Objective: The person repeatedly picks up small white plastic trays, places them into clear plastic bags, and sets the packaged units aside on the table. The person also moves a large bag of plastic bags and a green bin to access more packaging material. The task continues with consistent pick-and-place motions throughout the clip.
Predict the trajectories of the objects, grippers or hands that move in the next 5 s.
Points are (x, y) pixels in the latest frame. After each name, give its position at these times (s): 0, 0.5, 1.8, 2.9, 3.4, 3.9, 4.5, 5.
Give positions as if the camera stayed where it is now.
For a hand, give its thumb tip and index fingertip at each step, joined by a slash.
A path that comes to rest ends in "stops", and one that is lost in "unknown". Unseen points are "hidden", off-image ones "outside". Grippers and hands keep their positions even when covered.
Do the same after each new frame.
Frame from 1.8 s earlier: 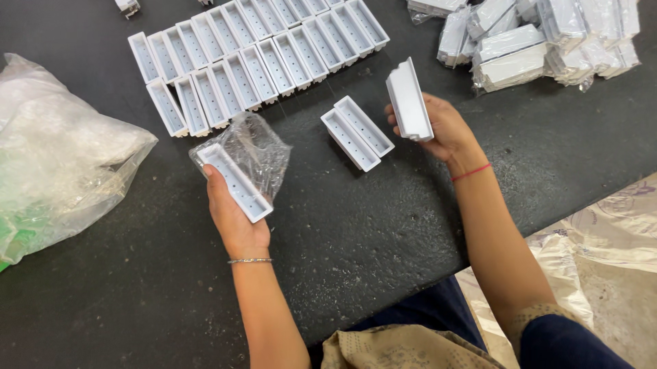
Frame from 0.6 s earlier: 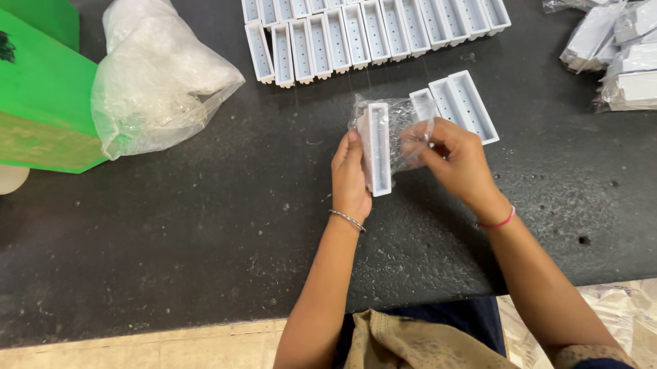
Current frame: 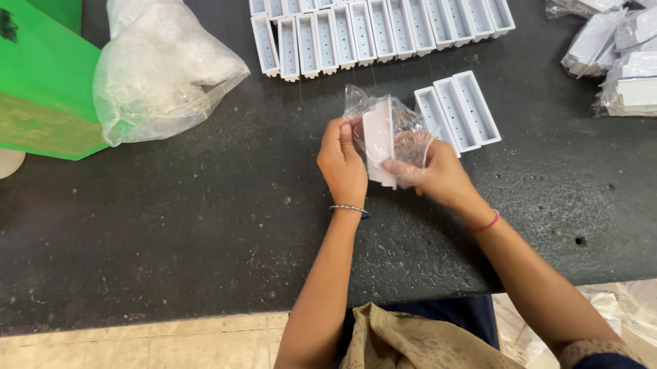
white plastic tray: (381, 142) (392, 148) (510, 85) (508, 107) stops
small clear plastic wrapper: (387, 136) (337, 131) (311, 155) (357, 141) (307, 124) hidden hidden hidden
large bag of plastic wrappers: (162, 72) (162, 72) (162, 72) (162, 72) (162, 72) (172, 64) (170, 53) (167, 50)
left hand: (345, 125)/(352, 121) (296, 121)/(302, 117) (281, 139)/(278, 117) (363, 155)/(349, 160) (313, 136)/(318, 126) (161, 95)/(133, 57) (149, 74)/(156, 79) (205, 102)/(182, 94)
right hand: (389, 169)/(391, 151) (403, 160)/(397, 150) (527, 98)/(500, 85) (558, 98)/(546, 97) (568, 94)/(560, 93) (540, 85)/(528, 77) (534, 96)/(531, 95) (537, 89)/(527, 87)

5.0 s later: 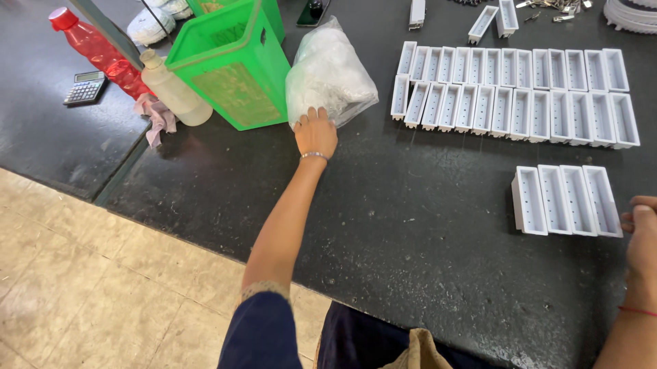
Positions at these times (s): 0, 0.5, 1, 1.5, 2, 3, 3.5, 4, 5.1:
large bag of plastic wrappers: (330, 78) (323, 82) (309, 83) (300, 71) (307, 70) (317, 70) (302, 86) (307, 110) (308, 112)
translucent white plastic bottle: (177, 90) (177, 90) (177, 90) (177, 90) (177, 90) (177, 90) (177, 90) (177, 90) (237, 92)
left hand: (334, 119)/(323, 109) (301, 107)/(281, 114) (295, 117)/(290, 124) (292, 117)/(290, 115) (301, 133)/(304, 137) (285, 75)/(260, 91) (307, 133)/(302, 119) (210, 98)/(180, 93) (253, 94)/(200, 70)
right hand: (642, 205)/(631, 200) (604, 206)/(600, 202) (338, 153)/(332, 140) (290, 101)/(292, 91) (296, 115)/(307, 103) (299, 111)/(306, 86) (294, 119)/(290, 95) (295, 145)/(289, 125) (291, 146)/(288, 130)

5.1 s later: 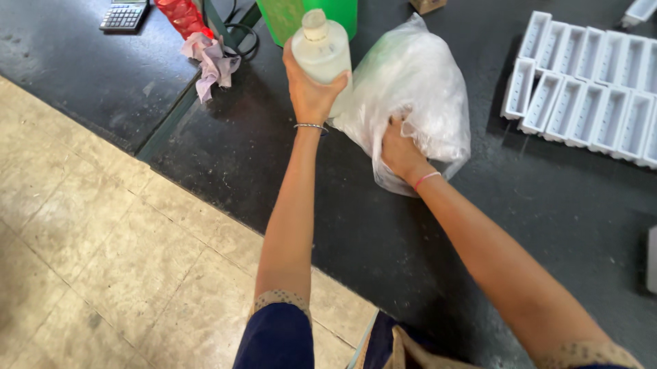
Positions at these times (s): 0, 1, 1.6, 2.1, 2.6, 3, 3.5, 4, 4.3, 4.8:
large bag of plastic wrappers: (409, 103) (428, 114) stops
translucent white plastic bottle: (322, 59) (333, 77) stops
plastic-wrapped pack of white trays: hidden outside outside outside outside (631, 239) (571, 201) (579, 213) (589, 228) (622, 226)
left hand: (352, 72)/(292, 29) (472, 169)/(475, 161) (631, 239)/(630, 230) (582, 214)/(581, 205) (617, 214)/(626, 221) (603, 228)/(591, 213) (538, 187)/(535, 185) (537, 194)/(524, 184) (564, 205)/(540, 177) (593, 247)/(608, 230)
right hand: (374, 138)/(374, 117) (581, 283)/(571, 270) outside outside outside outside/(617, 207) (625, 237)/(626, 228) (605, 241)/(601, 240) (607, 242)/(596, 242) (626, 247)/(634, 242)

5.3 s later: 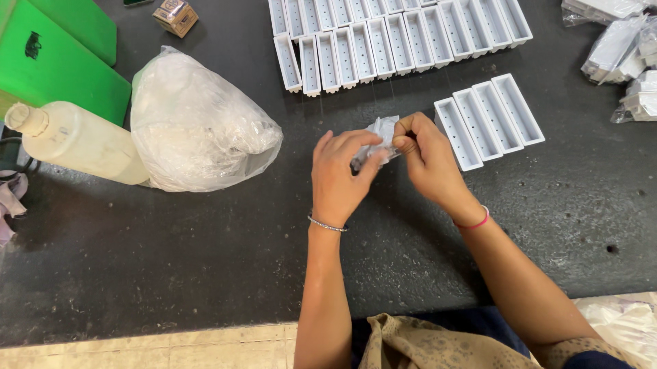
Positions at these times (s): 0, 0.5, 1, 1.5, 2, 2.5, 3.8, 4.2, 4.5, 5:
plastic-wrapped pack of white trays: (374, 144) (369, 145) (370, 148) (375, 149) (375, 154) (381, 179) (360, 163) (361, 162) (363, 160) (373, 160)
left hand: (384, 152)/(376, 143) (362, 136)/(359, 136) (366, 137)/(362, 140) (385, 159)/(375, 141) (392, 168)/(378, 136) (391, 166)/(376, 144) (375, 154)/(358, 145) (377, 154)/(360, 143) (377, 156)/(367, 142) (382, 159)/(378, 143)
right hand: (400, 137)/(401, 138) (384, 148)/(383, 133) (385, 147)/(384, 138) (402, 138)/(400, 133) (410, 131)/(406, 130) (396, 138)/(397, 136) (384, 149)/(384, 139) (384, 149)/(385, 141) (386, 155)/(389, 146) (392, 155)/(395, 149)

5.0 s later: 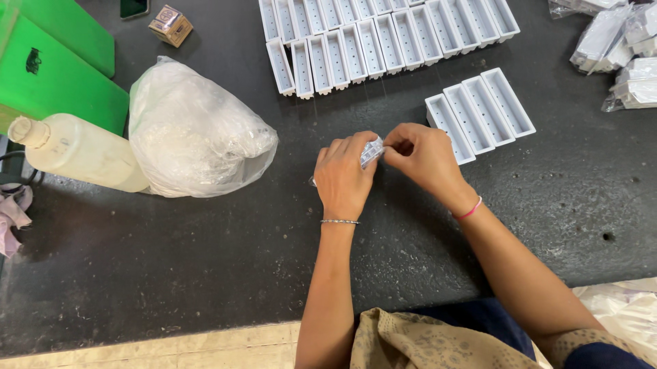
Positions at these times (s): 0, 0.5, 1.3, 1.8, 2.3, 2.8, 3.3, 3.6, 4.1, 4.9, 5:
left hand: (376, 155)/(372, 139) (373, 151)/(367, 134) (365, 149)/(364, 143) (366, 147)/(366, 142) (370, 148)/(367, 144) (369, 148)/(367, 145) (367, 147)/(365, 144) (372, 148)/(369, 144) (368, 149)/(366, 146) stops
right hand: (386, 151)/(389, 145) (382, 148)/(386, 142) (384, 142)/(385, 139) (378, 145)/(379, 135) (378, 148)/(380, 139) (378, 145)/(383, 140) (381, 145)/(381, 138) (382, 150)/(383, 142) (377, 148)/(384, 145) (380, 146)/(381, 136) (379, 148)/(380, 137)

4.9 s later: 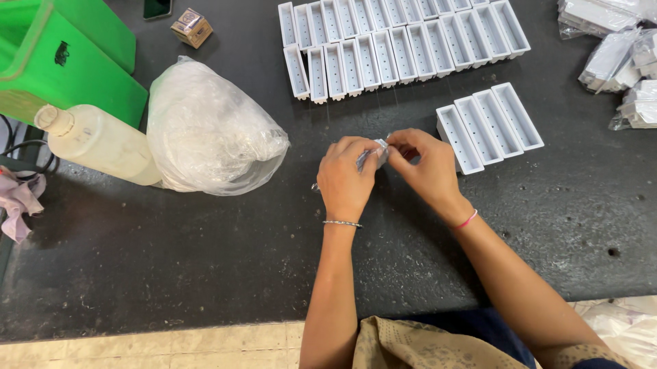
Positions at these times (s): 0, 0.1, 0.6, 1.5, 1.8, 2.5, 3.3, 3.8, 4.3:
plastic-wrapped pack of white trays: (371, 157) (371, 158) (371, 158) (371, 162) (373, 163) (367, 167) (376, 174) (374, 172) (370, 169)
left hand: (375, 151)/(374, 148) (377, 152)/(376, 148) (379, 154)/(377, 151) (376, 150)/(375, 146) (376, 150)/(373, 146) (358, 146)/(354, 140) (370, 144)/(370, 141) (364, 144)/(367, 142) (356, 139)/(357, 138)

